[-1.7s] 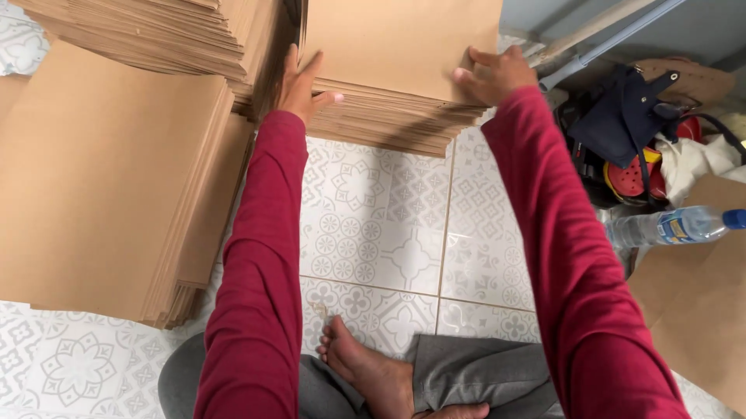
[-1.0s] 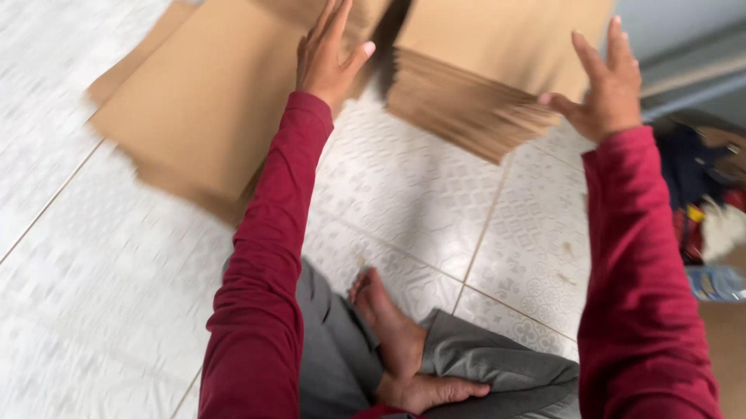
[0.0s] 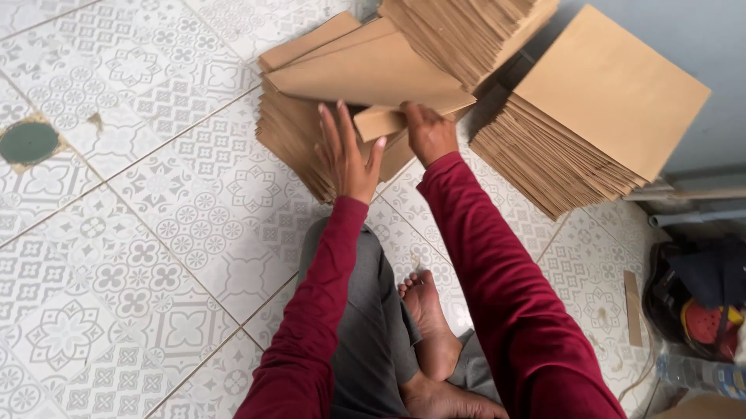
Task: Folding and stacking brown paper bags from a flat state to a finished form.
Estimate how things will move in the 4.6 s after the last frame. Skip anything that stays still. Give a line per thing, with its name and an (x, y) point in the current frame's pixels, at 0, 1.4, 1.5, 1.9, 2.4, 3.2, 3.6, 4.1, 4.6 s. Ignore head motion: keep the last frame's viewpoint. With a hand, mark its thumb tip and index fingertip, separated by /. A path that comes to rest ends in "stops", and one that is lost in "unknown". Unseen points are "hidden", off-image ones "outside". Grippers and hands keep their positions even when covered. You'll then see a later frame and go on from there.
brown paper bag: (371, 79) (595, 255) (590, 254) (596, 253) (597, 254) (583, 240) (612, 249) (616, 245) (605, 245)
left hand: (384, 136)/(342, 104) (568, 303)/(570, 290) (570, 301)/(569, 283) (561, 276)/(603, 278) (556, 295)/(550, 289) (556, 290)/(555, 289) (558, 313)/(569, 298) (570, 291)/(578, 288) (537, 244)/(530, 246)
right hand: (409, 112)/(405, 112) (578, 322)/(589, 315) (584, 330)/(606, 327) (603, 314)/(618, 279) (581, 315)/(585, 318) (596, 317)/(603, 315) (604, 302)/(605, 294) (602, 303)/(605, 294) (604, 313)/(608, 300)

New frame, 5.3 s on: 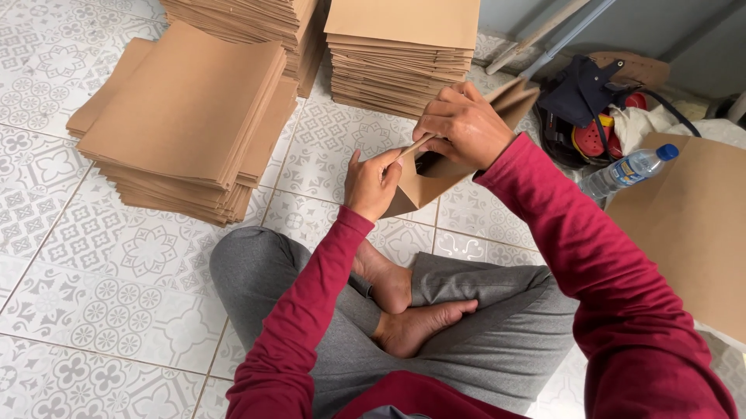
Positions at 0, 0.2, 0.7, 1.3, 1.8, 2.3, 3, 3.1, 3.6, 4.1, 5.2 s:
brown paper bag: (443, 157) (448, 166) (450, 161) (447, 129) (457, 121) (450, 117) (452, 120) (449, 119) (445, 118) (447, 117) (453, 112)
left hand: (398, 163)/(408, 156) (406, 158)/(415, 150) (395, 156)/(405, 150) (468, 201)/(450, 152) (434, 173)/(424, 165) (419, 153)/(442, 131) (427, 176)/(432, 173) (426, 176)/(431, 179) (424, 176)/(426, 178) (426, 182)/(435, 177) (444, 180)/(445, 169)
right hand: (417, 148)/(421, 134) (418, 146)/(426, 138) (424, 138)/(432, 133) (489, 99)/(482, 70) (466, 173)/(454, 158) (465, 165)/(451, 131) (453, 183)/(450, 174) (455, 182)/(447, 176) (448, 179)/(452, 180) (471, 165)/(463, 154) (463, 156)/(462, 165)

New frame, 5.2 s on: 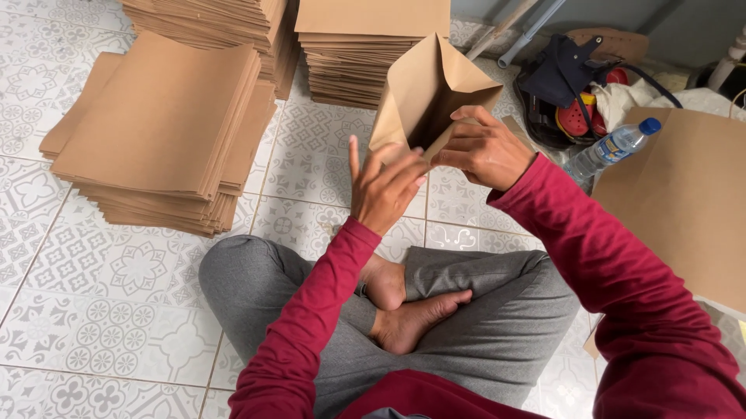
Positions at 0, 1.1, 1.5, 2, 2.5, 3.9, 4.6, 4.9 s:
brown paper bag: (429, 105) (433, 165) (412, 149) (392, 173) (397, 174) (394, 170) (390, 178) (388, 181)
left hand: (425, 175)/(426, 164) (385, 148)/(386, 143) (368, 183)/(380, 178) (337, 219)/(351, 206) (340, 216)/(355, 210) (365, 203)/(359, 182) (356, 206)/(356, 184) (352, 210)/(359, 203)
right hand: (443, 149)/(442, 158) (414, 125)/(413, 113) (466, 202)/(479, 163) (443, 227)/(430, 206) (443, 220)/(438, 214) (425, 206)/(427, 186) (434, 208)/(428, 185) (430, 214)/(427, 200)

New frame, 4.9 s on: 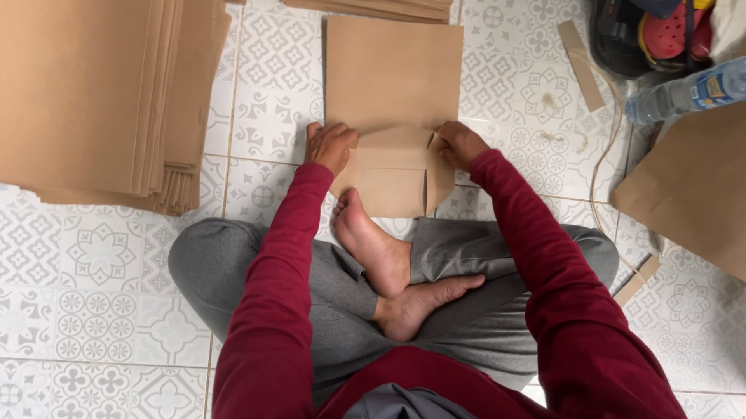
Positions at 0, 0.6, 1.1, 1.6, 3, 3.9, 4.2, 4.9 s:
brown paper bag: (392, 111) (397, 109) (389, 107) (389, 123) (402, 101) (399, 95) (405, 143) (354, 252)
left hand: (345, 148)/(354, 139) (343, 179)/(359, 163) (330, 195)/(353, 166) (342, 194)/(357, 163) (351, 166)/(364, 152) (356, 150)/(349, 145) (398, 168)/(400, 153) (461, 196)/(457, 196)
right hand: (440, 155)/(438, 137) (434, 167)/(434, 150) (351, 171)/(343, 145) (430, 209)/(431, 173) (443, 160)/(438, 141) (412, 159)/(399, 138) (471, 155)/(465, 152) (445, 210)/(455, 205)

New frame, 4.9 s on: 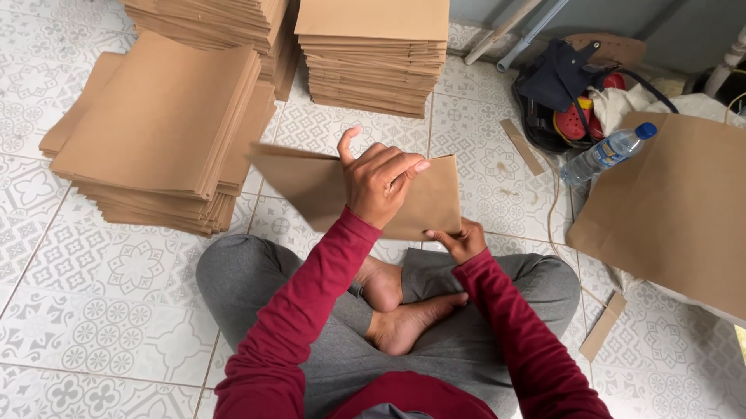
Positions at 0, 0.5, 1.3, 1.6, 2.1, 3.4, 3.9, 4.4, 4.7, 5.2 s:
brown paper bag: (356, 192) (381, 80) outside outside outside stops
brown paper bag: (155, 114) (155, 114) (155, 114) (155, 114) (155, 114) (265, 4) (401, 86) (428, 92) (413, 95) (412, 89)
left hand: (425, 159)/(423, 163) (328, 134)/(271, 106) (338, 43)/(329, 17) (336, 44)/(324, 17) (329, 34)/outside (288, 16)/outside (436, 133)/(436, 83) (412, 139)/(414, 129) (404, 134)/(401, 128) (405, 166)/(416, 102)
right hand: (427, 238)/(435, 234) (439, 162)/(446, 160) (439, 27)/(438, 17) (428, 58)/(435, 5) (432, 53)/outside outside (437, 148)/(441, 129) (449, 134)/(426, 105) (453, 150)/(447, 148) (431, 153)/(426, 110)

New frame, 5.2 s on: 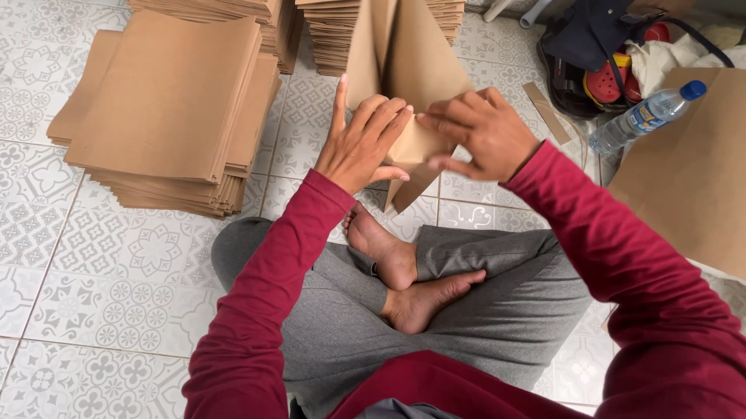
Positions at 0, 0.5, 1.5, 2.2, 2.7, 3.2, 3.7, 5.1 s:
brown paper bag: (406, 87) (410, 92) (411, 92) (403, 80) (405, 74) (415, 81) (434, 99) (429, 106)
left hand: (403, 174)/(409, 105) (401, 163)/(408, 131) (400, 159)/(395, 164) (418, 160)/(428, 165) (427, 162)/(420, 141) (405, 153)/(413, 142) (379, 129)/(376, 116) (384, 110)/(372, 46)
right hand: (429, 163)/(421, 113) (426, 172)/(414, 134) (435, 161)/(438, 159) (447, 131)/(426, 123) (419, 153)/(426, 131) (417, 145)/(419, 142) (418, 147)/(412, 127) (449, 50)/(452, 46)

